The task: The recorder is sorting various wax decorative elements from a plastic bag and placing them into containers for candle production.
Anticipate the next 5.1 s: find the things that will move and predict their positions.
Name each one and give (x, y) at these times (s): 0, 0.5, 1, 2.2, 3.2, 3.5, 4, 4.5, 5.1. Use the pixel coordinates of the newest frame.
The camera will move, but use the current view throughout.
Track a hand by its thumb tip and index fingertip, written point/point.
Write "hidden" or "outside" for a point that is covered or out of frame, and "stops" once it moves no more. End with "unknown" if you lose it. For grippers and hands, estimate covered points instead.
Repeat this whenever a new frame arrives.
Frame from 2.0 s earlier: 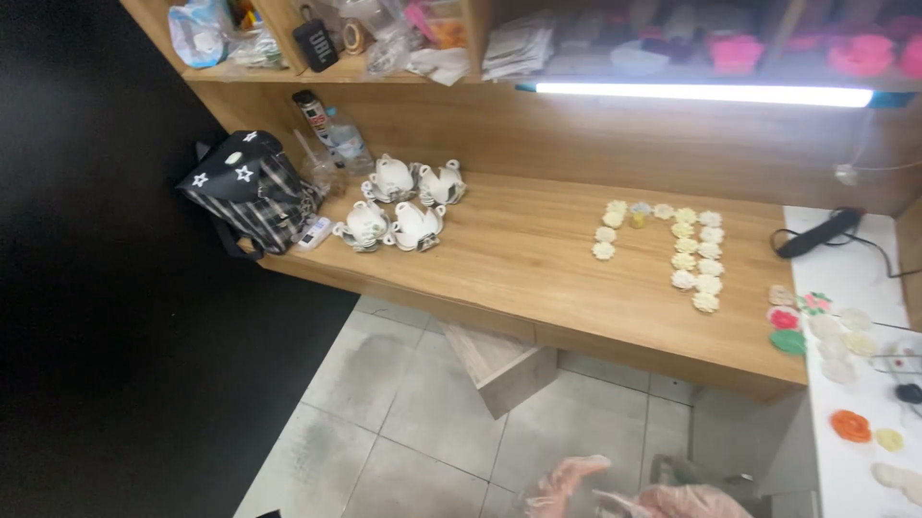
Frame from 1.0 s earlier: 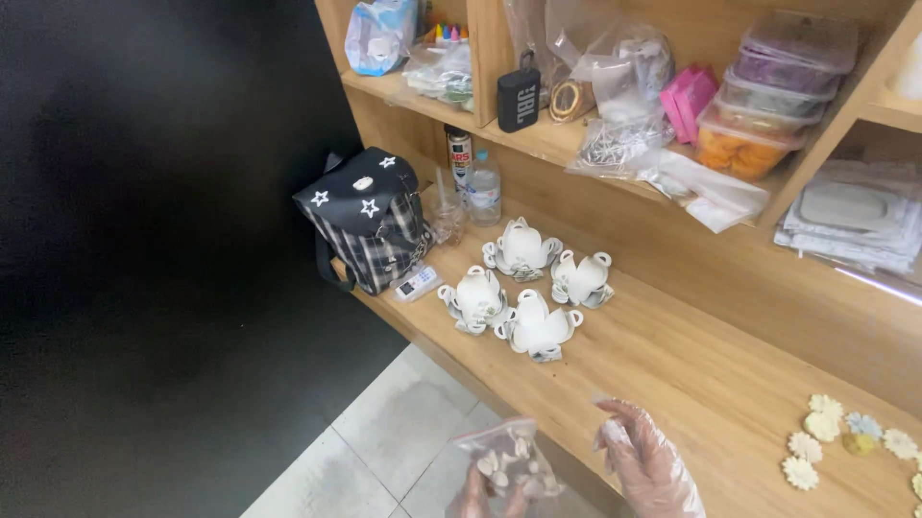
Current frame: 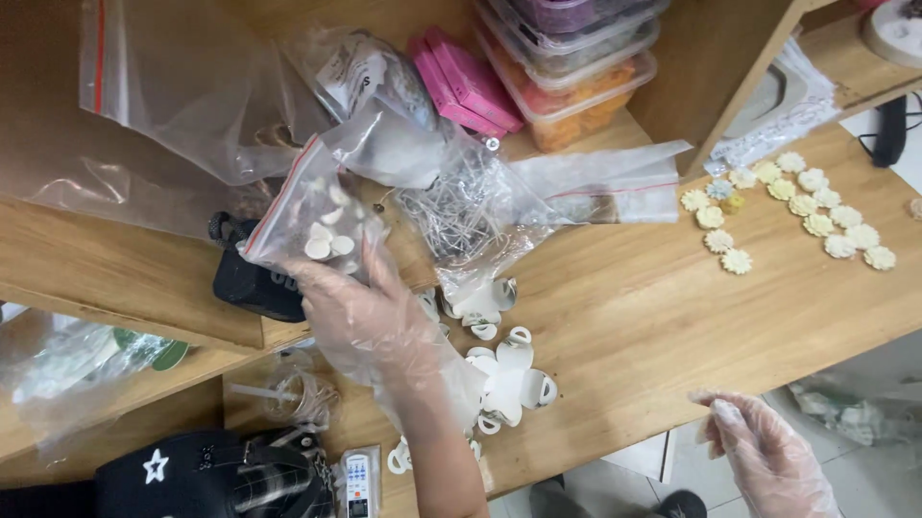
clear zip bag of white shell-like pieces: (317, 219) (355, 243) hidden hidden hidden hidden hidden hidden hidden
left hand: (371, 240)/(269, 257) (423, 278)/(331, 308) outside unknown
right hand: (718, 419)/(699, 407) (917, 508)/(889, 490) outside outside outside outside outside outside outside

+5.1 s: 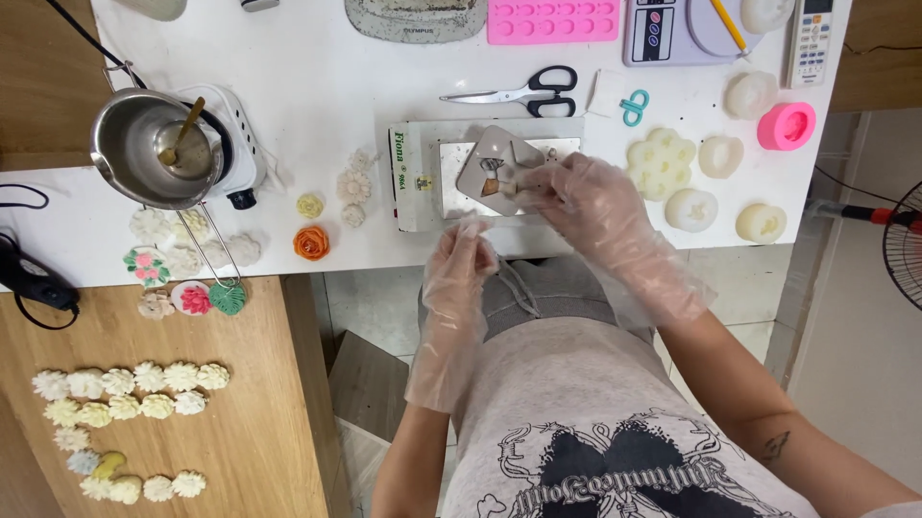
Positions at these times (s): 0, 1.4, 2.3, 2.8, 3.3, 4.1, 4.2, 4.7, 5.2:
small white shell-like piece: (516, 184) (522, 170) (579, 179) (544, 188) (510, 196) (518, 196) (517, 197) (537, 181) (559, 182)
left hand: (478, 226)/(487, 227) (470, 212)/(479, 213) (446, 211)/(486, 185) (476, 226)/(512, 201) (455, 237)/(474, 218) (457, 239)/(475, 222) (457, 238)/(475, 223) (460, 236)/(477, 223) (478, 240)/(491, 238)
right hand: (526, 208)/(534, 187) (529, 178)/(529, 165) (579, 188)/(584, 180) (522, 250)/(518, 226) (522, 202)/(523, 185) (533, 201)/(531, 186) (532, 201)/(532, 187) (551, 191)/(552, 178) (561, 192)/(571, 169)

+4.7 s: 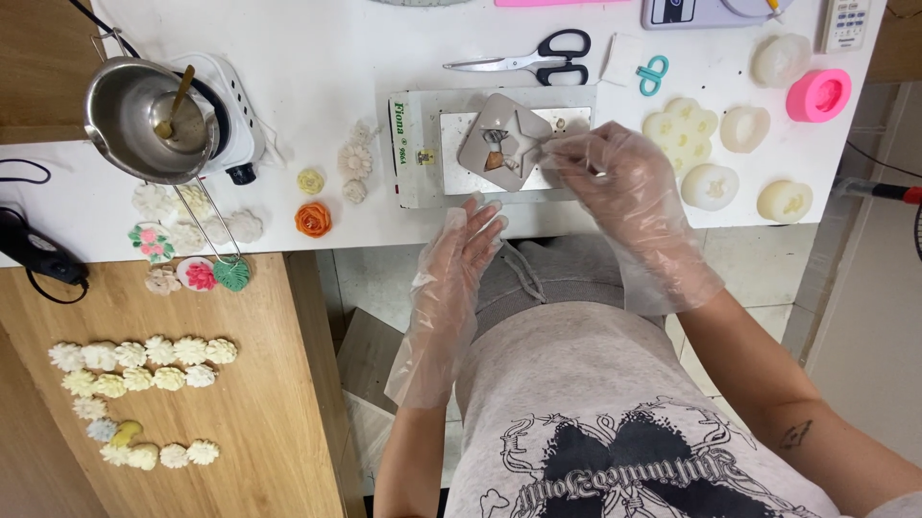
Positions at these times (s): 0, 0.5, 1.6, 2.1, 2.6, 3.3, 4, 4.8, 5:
small white shell-like piece: (539, 154) (563, 155) (622, 220) (630, 195) (612, 185) (631, 192) (642, 203) (582, 211) (604, 213)
left hand: (458, 213)/(478, 200) (479, 218)/(493, 216) (603, 248)/(586, 153) (604, 226)/(577, 153) (593, 220)/(544, 147) (616, 234)/(545, 134) (615, 225)/(556, 106) (576, 220)/(489, 101) (594, 231)/(517, 105)
right hand: (554, 165)/(555, 150) (565, 166)/(576, 141) (603, 242)/(641, 209) (628, 208)/(664, 174) (637, 202)/(637, 181) (642, 198)/(647, 198) (656, 189)/(643, 193) (607, 199)/(604, 172) (621, 218)/(607, 184)

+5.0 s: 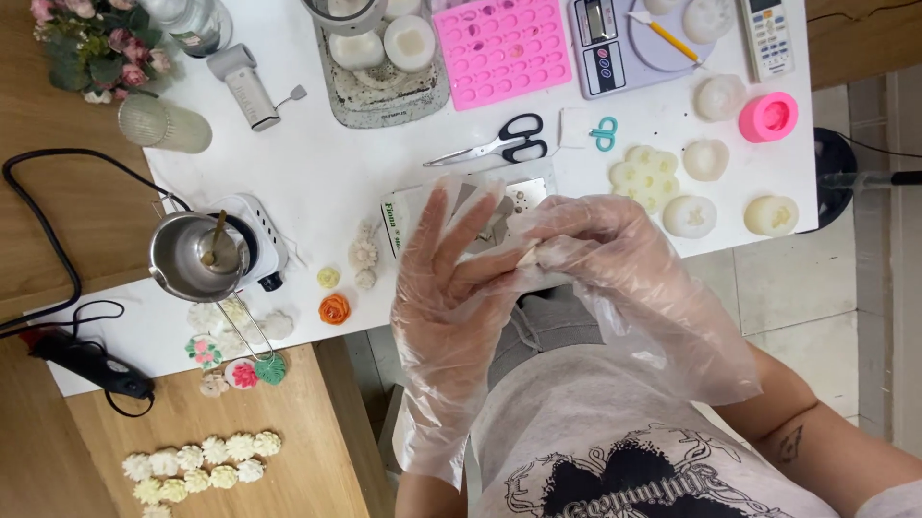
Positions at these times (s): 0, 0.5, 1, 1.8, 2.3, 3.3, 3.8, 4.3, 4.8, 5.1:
small white shell-like piece: (529, 259) (541, 256) (543, 248) (529, 242) (532, 230) (518, 208) (508, 207) (516, 207) (493, 194) (510, 193)
left hand: (517, 277)/(434, 189) (531, 278)/(467, 191) (525, 274)/(485, 203) (513, 265)/(481, 213) (523, 264)/(502, 223) (509, 232)/(492, 201) (492, 226)/(479, 202) (481, 216)/(454, 188) (203, 260)/(159, 234) (171, 243)/(167, 230)
right hand: (549, 259)/(533, 232) (568, 267)/(555, 241) (564, 261)/(567, 246) (556, 250)/(546, 236) (547, 247)/(541, 231) (524, 210)/(521, 204) (525, 200)/(520, 189) (526, 208)/(519, 197) (508, 198)/(500, 186) (518, 187)/(515, 178)

